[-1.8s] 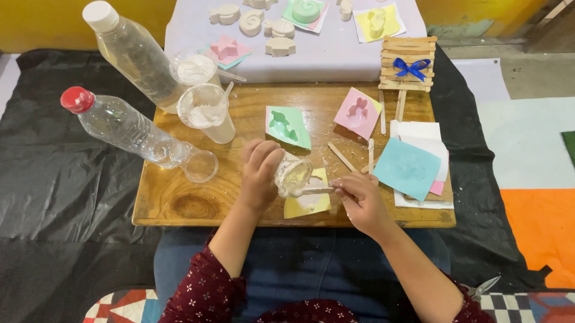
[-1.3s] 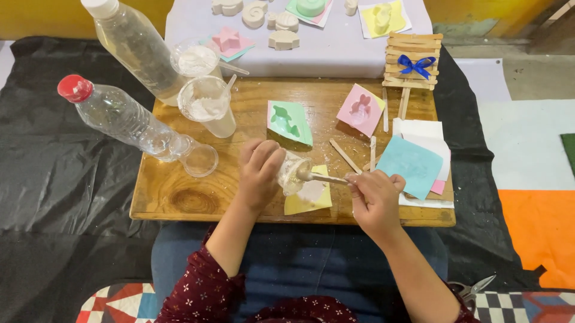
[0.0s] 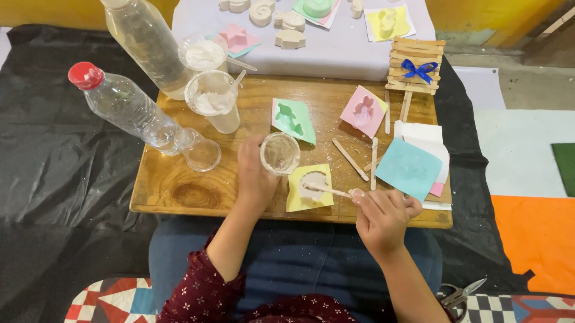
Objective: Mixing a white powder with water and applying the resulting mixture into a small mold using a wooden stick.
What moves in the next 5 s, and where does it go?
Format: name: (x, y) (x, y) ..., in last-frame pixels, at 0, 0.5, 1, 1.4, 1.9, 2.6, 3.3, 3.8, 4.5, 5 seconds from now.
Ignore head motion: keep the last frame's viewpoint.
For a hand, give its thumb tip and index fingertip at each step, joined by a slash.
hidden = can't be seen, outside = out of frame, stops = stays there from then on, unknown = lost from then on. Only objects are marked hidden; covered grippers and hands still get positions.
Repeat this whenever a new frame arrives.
small clear plastic mixing cup coated with paste: (279, 154) (268, 159) stops
left hand: (279, 158)/(268, 141) (289, 173)/(257, 146) (292, 202)/(278, 200) (290, 202)/(285, 203) (290, 204)/(287, 202) (291, 207)/(287, 205) (292, 206)/(288, 204) (292, 206)/(288, 204) (294, 209)/(291, 208) (293, 209)/(291, 208)
right hand: (362, 195)/(352, 198) (355, 202)/(345, 201) (359, 195)/(346, 195) (351, 202)/(344, 202) (358, 196)/(348, 198) (358, 193)/(356, 199) (352, 196)/(347, 200) (362, 192)/(357, 195) (357, 202)/(352, 204) (352, 196)/(349, 199)

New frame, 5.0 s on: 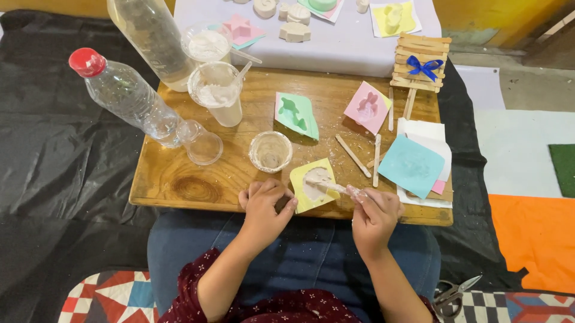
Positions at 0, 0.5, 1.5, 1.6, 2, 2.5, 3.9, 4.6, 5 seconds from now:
wooden stick coated with paste: (329, 186) (334, 185) (337, 180) (341, 179) (336, 180) (340, 182) (340, 179) (335, 156) (280, 151)
left hand: (295, 203)/(293, 202) (296, 204)/(293, 203) (296, 205)/(294, 203) (296, 205)/(294, 203) (297, 205)/(295, 204) (296, 206)/(294, 204) (297, 206)/(296, 205) (314, 234)/(314, 217) (296, 235)/(300, 214)
right hand: (355, 191)/(352, 194) (355, 192)/(355, 194) (358, 190)/(357, 191) (359, 189)/(359, 191) (356, 188)/(355, 190) (361, 192)/(359, 195) (361, 184)/(358, 187) (368, 164)/(361, 158) (299, 134)/(288, 149)

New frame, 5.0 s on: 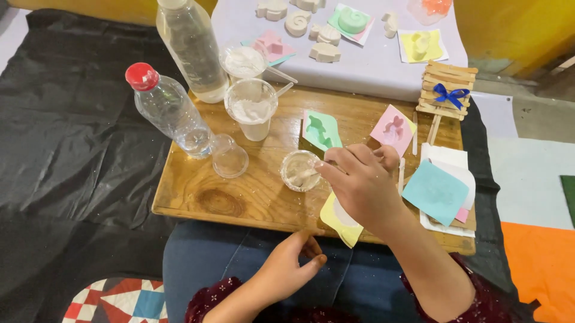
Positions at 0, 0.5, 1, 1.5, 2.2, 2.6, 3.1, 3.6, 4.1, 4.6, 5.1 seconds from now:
left hand: (323, 258)/(326, 236) (318, 234)/(319, 213) (327, 221)/(331, 204) (328, 221)/(332, 205) (328, 220)/(331, 205) (327, 219)/(331, 204) (328, 219)/(333, 205) (328, 219)/(332, 206) (329, 218)/(334, 206) (326, 228)/(324, 211) (313, 192)/(272, 155)
right hand: (338, 159)/(326, 173) (374, 198)/(365, 196) (377, 200)/(369, 188) (376, 214)/(362, 203) (374, 216)/(360, 204) (384, 222)/(366, 209) (372, 214)/(358, 203) (373, 212)/(355, 197) (378, 204)/(350, 196) (382, 211)/(356, 199) (386, 219)/(366, 209)

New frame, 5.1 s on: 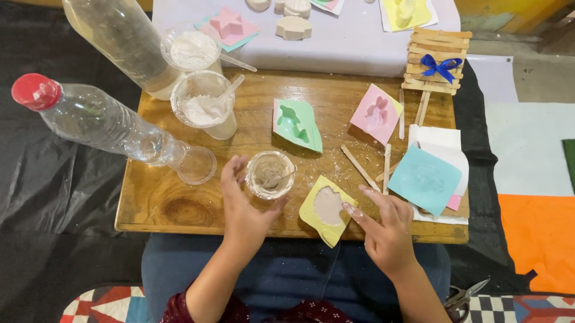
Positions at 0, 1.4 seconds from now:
small clear plastic mixing cup coated with paste: (270, 176) (282, 205)
wooden stick coated with paste: (280, 177) (292, 203)
left hand: (285, 196)/(236, 158) (302, 220)/(273, 179)
right hand: (371, 215)/(347, 207) (360, 222)/(344, 214)

